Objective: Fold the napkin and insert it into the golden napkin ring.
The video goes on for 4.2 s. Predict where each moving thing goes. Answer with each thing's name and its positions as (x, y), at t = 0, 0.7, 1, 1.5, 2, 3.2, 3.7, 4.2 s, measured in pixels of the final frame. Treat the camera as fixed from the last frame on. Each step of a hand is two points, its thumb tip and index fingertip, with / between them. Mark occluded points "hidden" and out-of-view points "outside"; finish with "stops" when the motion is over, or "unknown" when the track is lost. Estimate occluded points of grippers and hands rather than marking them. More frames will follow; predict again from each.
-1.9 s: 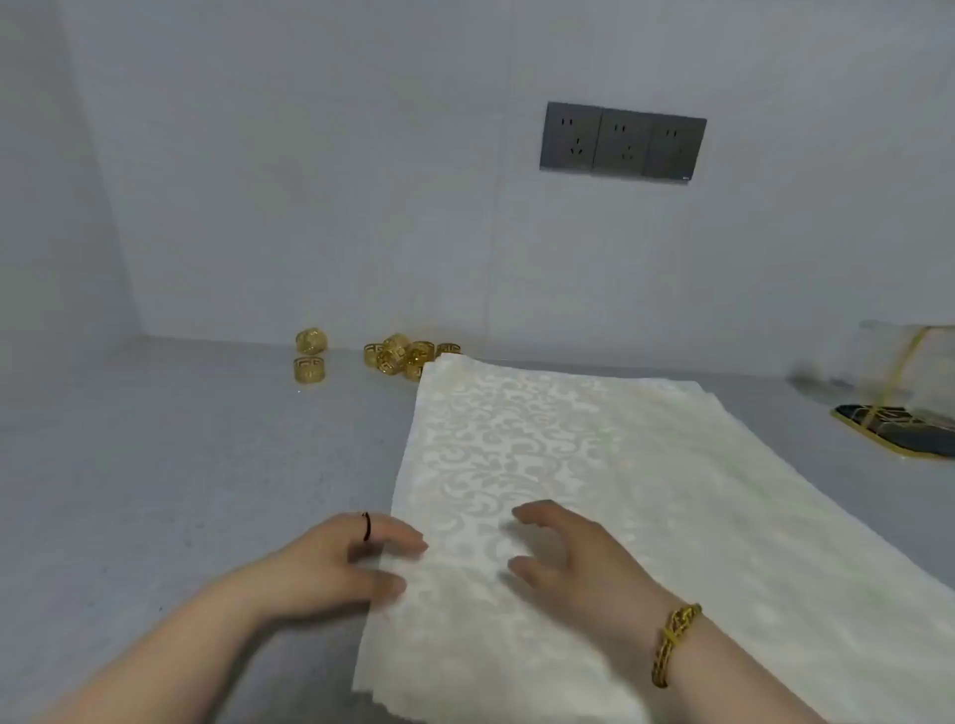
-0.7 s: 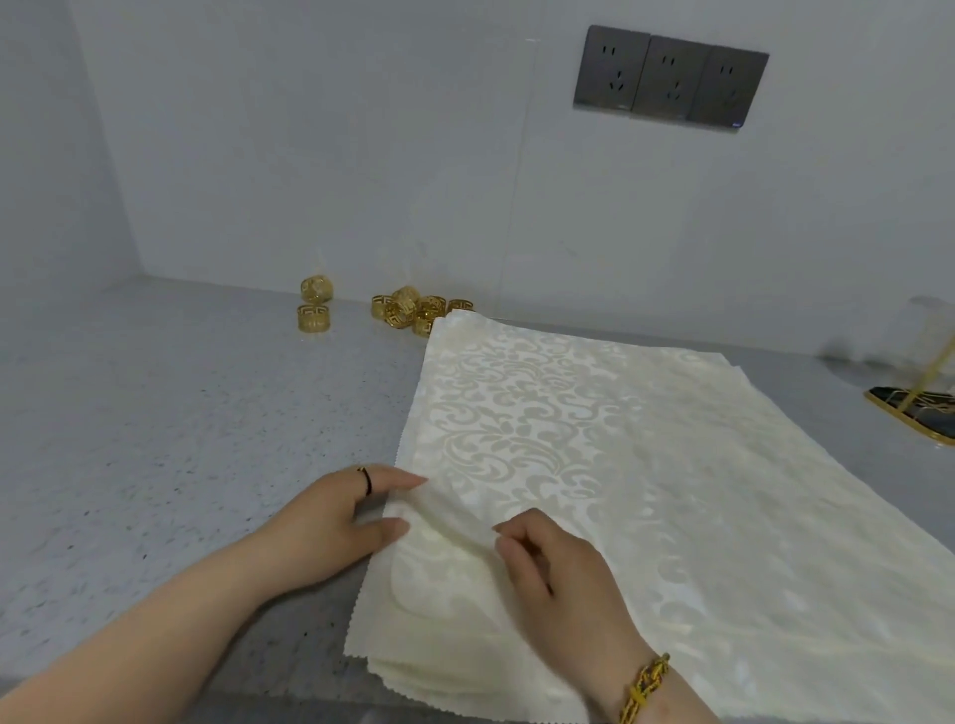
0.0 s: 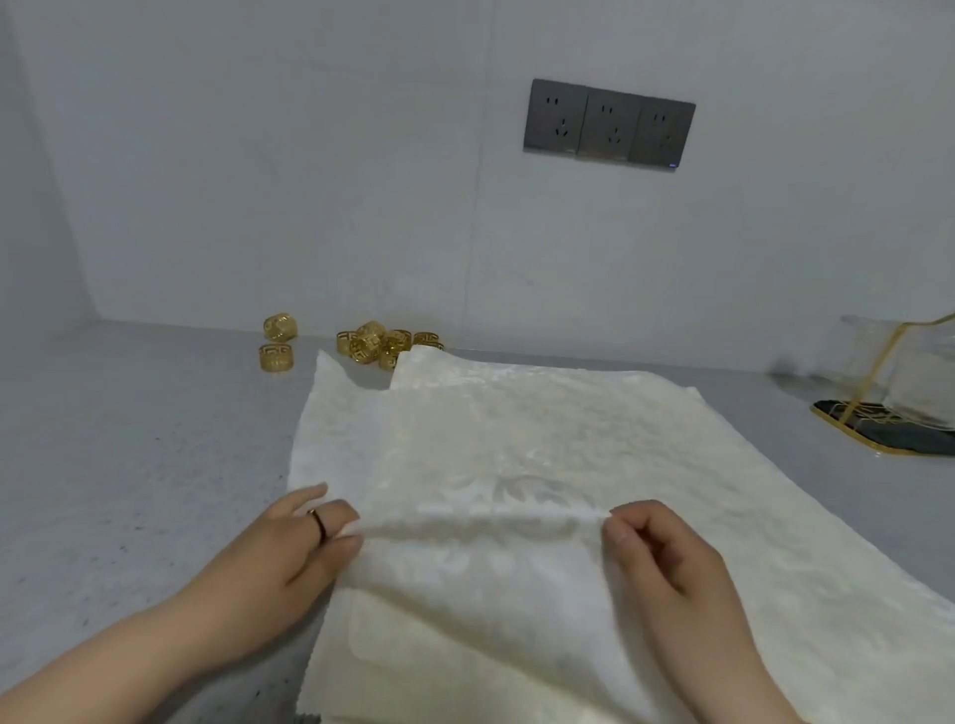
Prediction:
cream patterned napkin: (560, 515) (472, 508) (452, 494) (441, 494) (451, 491) (498, 484) (488, 503) (484, 512)
left hand: (372, 544)/(379, 543) (334, 472)/(307, 475) (319, 434)/(315, 441) (322, 440)/(321, 409) (387, 480)/(374, 511) (246, 471)/(218, 473) (286, 441)/(282, 426) (453, 454)/(454, 425)
right hand: (596, 530)/(588, 542) (565, 415)/(558, 429) (536, 389)/(532, 400) (523, 387)/(523, 395) (482, 386)/(487, 374) (764, 522)/(784, 553) (747, 493)/(763, 505) (526, 419)/(530, 407)

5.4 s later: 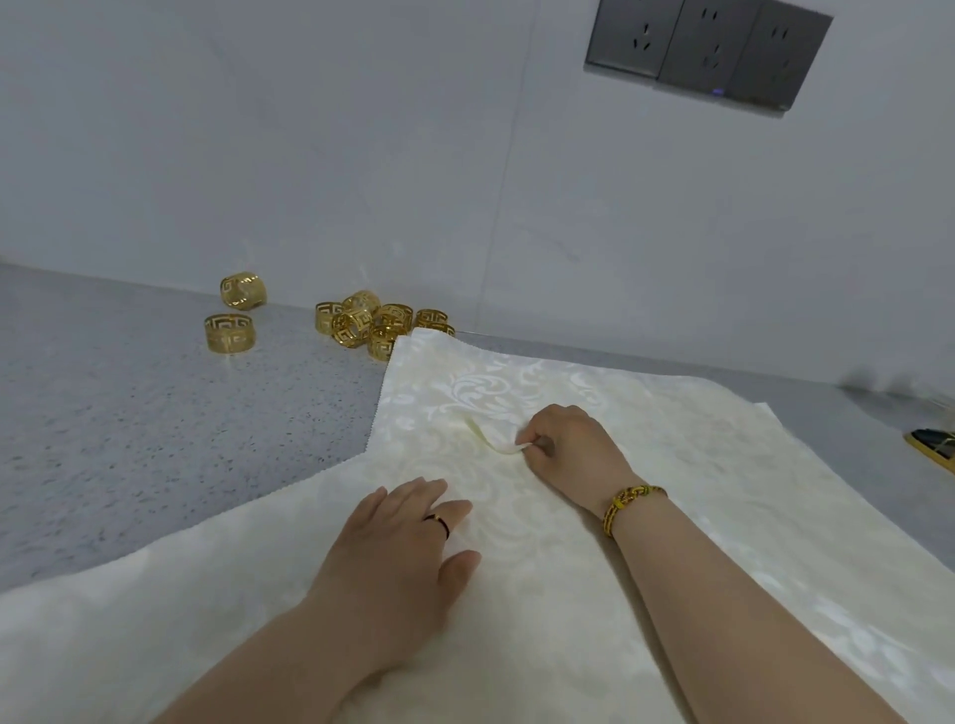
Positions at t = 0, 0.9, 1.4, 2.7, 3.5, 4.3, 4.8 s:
cream patterned napkin: (507, 590) (503, 567) (509, 572) (515, 604) (514, 624) (523, 633) (521, 649)
left hand: (481, 523)/(481, 465) (495, 432)/(495, 426) (489, 431)/(515, 436) (499, 443)/(503, 439) (505, 499)/(496, 495) (499, 481)/(507, 496) (507, 543)/(479, 567)
right hand: (529, 438)/(517, 436) (532, 432)/(518, 397) (543, 453)/(544, 449) (542, 453)/(534, 454) (537, 508)/(541, 505) (570, 511)/(572, 519) (541, 563)/(576, 581)

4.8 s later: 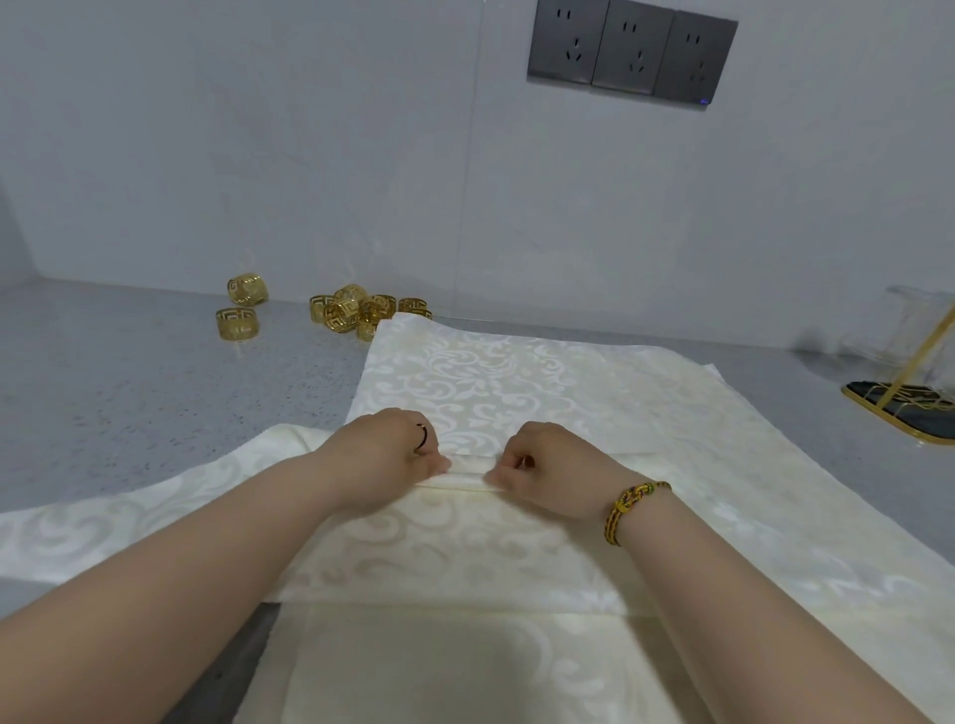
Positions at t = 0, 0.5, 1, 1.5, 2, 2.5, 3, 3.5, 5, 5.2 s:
cream patterned napkin: (466, 537) (464, 535) (460, 551) (459, 552) (456, 546) (453, 575) (456, 593) (439, 584) (388, 598) (416, 607)
left hand: (456, 463)/(432, 477) (439, 477)/(444, 443) (431, 477)/(450, 468) (425, 513)/(425, 511) (425, 520)/(407, 502) (415, 549)/(406, 549) (430, 560)/(376, 588) (416, 571)/(406, 491) (6, 582)/(82, 528) (280, 524)/(253, 484)
right hand: (483, 477)/(509, 487) (491, 480)/(486, 465) (507, 498)/(493, 496) (491, 529)/(501, 523) (489, 532)/(492, 507) (505, 541)/(498, 542) (485, 596)/(519, 615) (483, 576)/(471, 511) (364, 582)/(344, 561) (369, 566)/(348, 557)

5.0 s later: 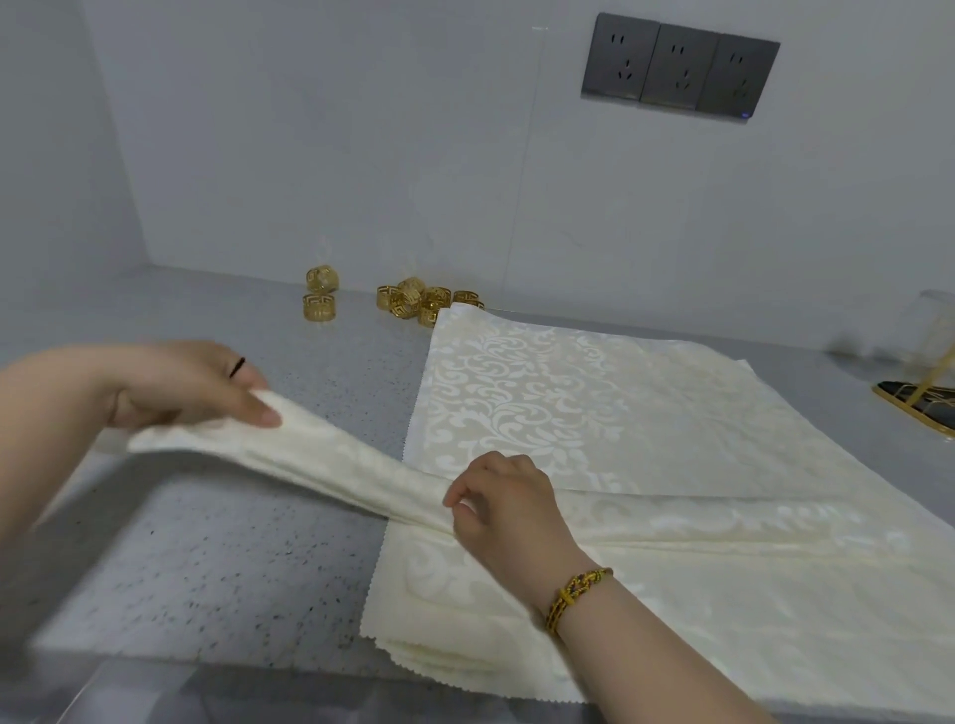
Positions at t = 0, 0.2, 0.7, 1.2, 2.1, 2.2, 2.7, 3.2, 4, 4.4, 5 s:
cream patterned napkin: (477, 508) (504, 508) (628, 523) (628, 531) (623, 540) (623, 541) (617, 534) (601, 538) (607, 529) (602, 532) (532, 504)
left hand: (258, 449)/(260, 440) (439, 417)/(408, 399) (632, 500)/(619, 494) (600, 510)/(623, 522) (606, 557)/(619, 559) (608, 556)/(637, 525) (598, 551)/(616, 577) (549, 565)/(591, 519) unknown
right hand: (456, 497)/(433, 489) (456, 491)/(437, 485) (622, 521)/(624, 522) (688, 437)/(657, 461) (626, 521)/(644, 517) (648, 539)/(662, 535) (659, 473)/(656, 467) (654, 486)/(636, 461) (655, 451)/(671, 471) (657, 465)/(657, 459) (582, 479)/(555, 445)

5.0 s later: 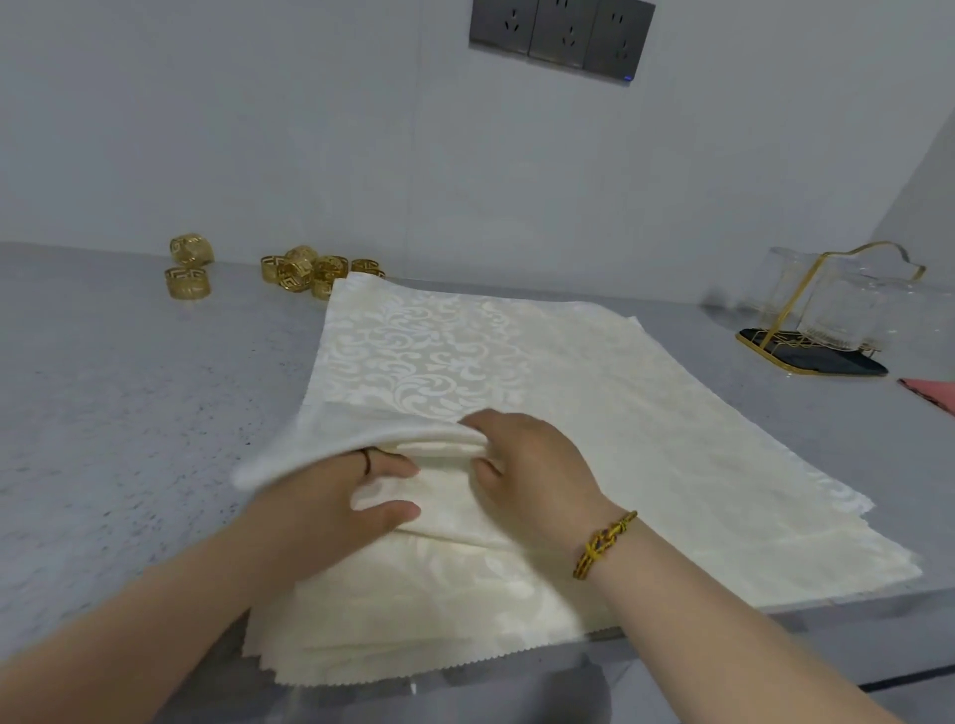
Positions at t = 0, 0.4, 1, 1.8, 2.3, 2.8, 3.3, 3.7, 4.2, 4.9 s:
cream patterned napkin: (433, 478) (401, 493) (444, 498) (439, 500) (405, 506) (433, 498) (466, 494) (468, 482) (465, 476) (281, 366)
left hand: (432, 488)/(430, 465) (390, 556)/(358, 397) (454, 488)/(461, 423) (409, 519)/(397, 521) (382, 491)/(381, 498) (412, 502)/(405, 559) (467, 495)/(452, 506) (480, 501)/(445, 499) (475, 474)/(484, 414) (279, 359)/(288, 347)
right hand: (481, 446)/(454, 416) (479, 496)/(442, 481) (472, 491)/(455, 440) (537, 448)/(509, 419) (442, 511)/(397, 466) (454, 528)/(441, 455) (481, 513)/(464, 483) (476, 492)/(483, 491) (478, 467)/(486, 470) (432, 344)/(424, 343)

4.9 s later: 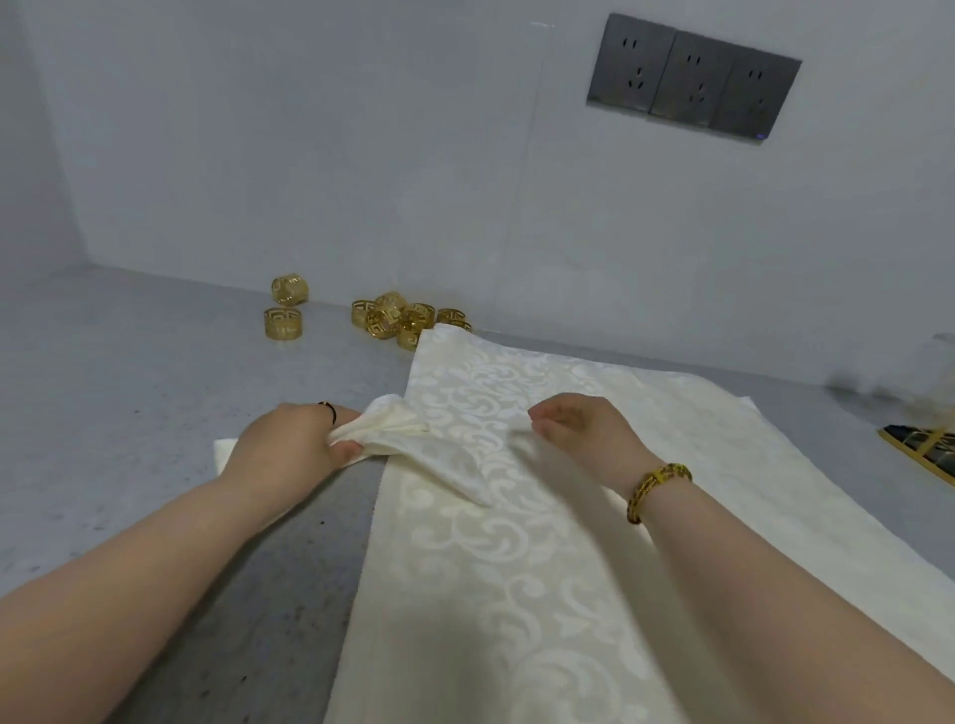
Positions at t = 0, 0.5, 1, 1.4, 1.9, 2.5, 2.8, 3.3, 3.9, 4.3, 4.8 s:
cream patterned napkin: (366, 433) (337, 419) (311, 407) (312, 397) (361, 414) (391, 445) (399, 466) (403, 468) (407, 478) (412, 484) (376, 512)
golden napkin ring: (409, 337) (409, 337) (399, 339) (478, 398) (508, 449) (495, 453) (509, 465) (493, 467) (488, 463) (484, 478) (458, 491)
right hand: (530, 423)/(521, 421) (403, 326)/(407, 316) (402, 320)/(404, 326) (463, 390)/(499, 381) (490, 438)/(530, 416) (478, 450)/(503, 431) (489, 476)/(510, 437) (469, 479)/(505, 449) (495, 451)/(486, 458) (486, 483)/(473, 476) (461, 495)/(471, 496)

